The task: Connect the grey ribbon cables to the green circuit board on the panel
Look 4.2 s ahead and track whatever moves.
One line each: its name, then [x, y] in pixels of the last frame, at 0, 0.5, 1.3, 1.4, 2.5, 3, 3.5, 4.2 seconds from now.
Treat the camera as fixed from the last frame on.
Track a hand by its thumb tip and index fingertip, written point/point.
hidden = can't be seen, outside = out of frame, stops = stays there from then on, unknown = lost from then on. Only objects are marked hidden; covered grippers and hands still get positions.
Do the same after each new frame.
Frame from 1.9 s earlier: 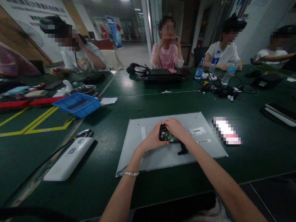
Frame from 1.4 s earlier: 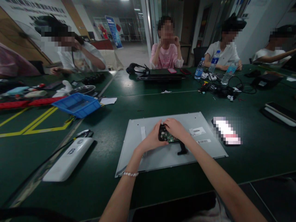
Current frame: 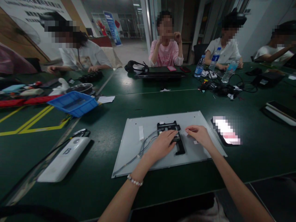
white tape strip: [141, 133] [141, 133] [141, 133] [141, 133] [141, 133] [142, 134] [141, 134] [148, 139]
left hand: [175, 143]/[179, 133] [175, 143]/[179, 133] [179, 142]/[183, 136] [179, 142]/[183, 136] [176, 139]/[180, 130] [141, 132]/[143, 124] [139, 129]/[142, 129] [144, 134]/[147, 134]

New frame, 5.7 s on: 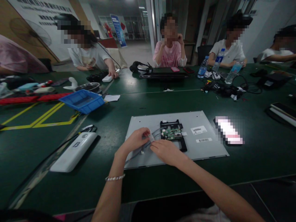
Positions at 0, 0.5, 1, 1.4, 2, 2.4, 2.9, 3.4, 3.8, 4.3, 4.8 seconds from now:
white tape strip: [151, 138] [152, 139] [152, 140] [152, 141] [152, 140] [151, 139] [152, 138] [151, 138] [144, 135] [144, 133] [144, 131]
short flat ribbon cable: [184, 134] [184, 134] [184, 134] [184, 134] [184, 134] [184, 134] [184, 133] [184, 132] [188, 130] stops
left hand: [147, 138]/[150, 135] [149, 136]/[150, 135] [151, 140]/[150, 135] [149, 136]/[150, 134] [148, 134]/[150, 135] [146, 130]/[148, 131] [147, 130]/[149, 125] [147, 129]/[150, 130] [142, 127]/[145, 127] [153, 127]/[155, 122] [164, 122]/[165, 123]
right hand: [155, 151]/[152, 150] [156, 155]/[152, 154] [157, 156]/[154, 156] [158, 156]/[154, 156] [158, 155]/[155, 156] [164, 149]/[158, 146] [188, 132]/[184, 129] [187, 134]/[184, 133] [191, 129]/[189, 126] [190, 131]/[187, 127] [190, 131]/[187, 128]

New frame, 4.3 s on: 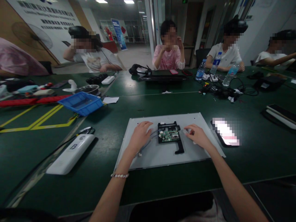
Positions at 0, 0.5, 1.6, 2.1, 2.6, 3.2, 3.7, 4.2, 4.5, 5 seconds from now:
small white connector plug: [162, 124] [162, 123] [186, 124] [185, 125] [187, 128] [174, 119] [163, 123] stops
left hand: [151, 129]/[153, 124] [162, 124]/[163, 125] [182, 128]/[187, 124] [183, 129]/[186, 125] [168, 137]/[165, 119] [164, 141]/[162, 119] stops
right hand: [187, 133]/[184, 129] [187, 133]/[184, 130] [187, 129]/[184, 128] [186, 130]/[183, 127] [189, 129]/[186, 129] [175, 120]/[172, 120] [166, 123]/[163, 125] [165, 124]/[162, 125] [164, 124]/[162, 125] [169, 123]/[165, 121]

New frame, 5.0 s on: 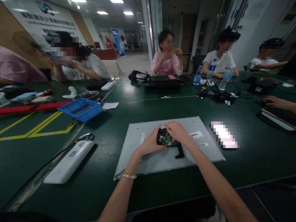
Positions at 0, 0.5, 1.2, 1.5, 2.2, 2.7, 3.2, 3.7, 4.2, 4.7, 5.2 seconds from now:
short flat ribbon cable: hidden hidden [182, 136] [182, 138] [180, 138] [180, 137] [183, 138] [185, 142] hidden hidden hidden
small white connector plug: [163, 127] [163, 127] [163, 127] [163, 127] [163, 127] [163, 127] [163, 127] [167, 121] [179, 121] [181, 124] [179, 124]
left hand: [165, 148]/[162, 125] [165, 147]/[161, 124] [165, 147]/[161, 124] [167, 146]/[164, 124] [179, 146]/[182, 140] [176, 141]/[179, 132] [162, 130]/[164, 129] [166, 123]/[167, 124] [179, 123]/[178, 122] [174, 127]/[173, 119] [168, 146]/[162, 125]
right hand: [169, 127]/[165, 126] [189, 137]/[187, 134] [185, 136]/[183, 135] [184, 138]/[181, 136] [183, 139]/[180, 138] [185, 138]/[181, 136] [184, 141]/[181, 136] [188, 135]/[186, 133] [189, 136]/[188, 136] [193, 131]/[191, 129] [182, 127]/[181, 127]

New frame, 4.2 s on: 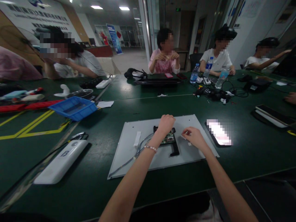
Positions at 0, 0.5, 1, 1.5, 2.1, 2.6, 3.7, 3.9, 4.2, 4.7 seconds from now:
small white connector plug: [174, 120] [176, 123] [175, 123] [162, 124] [158, 126] stops
left hand: [174, 122]/[173, 121] [169, 126]/[168, 118] [162, 145]/[157, 124] [161, 146]/[157, 123] [161, 146]/[156, 124] [162, 145]/[156, 123] [162, 145]/[155, 123] [164, 146]/[160, 123] [172, 143]/[176, 131] [173, 144]/[177, 138]
right hand: [184, 135]/[183, 135] [188, 130]/[186, 127] [178, 125]/[176, 126] [165, 123]/[163, 124] [161, 127]/[159, 129] [168, 128]/[165, 126] [180, 133]/[177, 133] [180, 134]/[177, 129] [180, 137]/[175, 131] [178, 136]/[176, 134]

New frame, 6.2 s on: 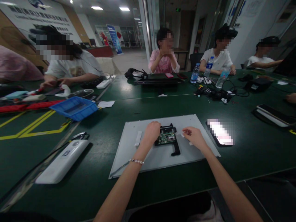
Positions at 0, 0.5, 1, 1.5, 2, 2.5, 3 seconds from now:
small white connector plug: [160, 125] [168, 118] [184, 124] [187, 124] [184, 125] [185, 125] [167, 123]
left hand: [158, 127]/[160, 128] [167, 121]/[168, 122] [183, 126]/[185, 126] [166, 126]/[168, 121] [162, 135]/[158, 121] [163, 143]/[159, 123] [163, 143]/[158, 123]
right hand: [185, 134]/[182, 132] [188, 131]/[186, 127] [185, 128]/[184, 124] [188, 126]/[184, 124] [190, 128]/[186, 125] [186, 127]/[185, 129] [169, 124]/[168, 125]

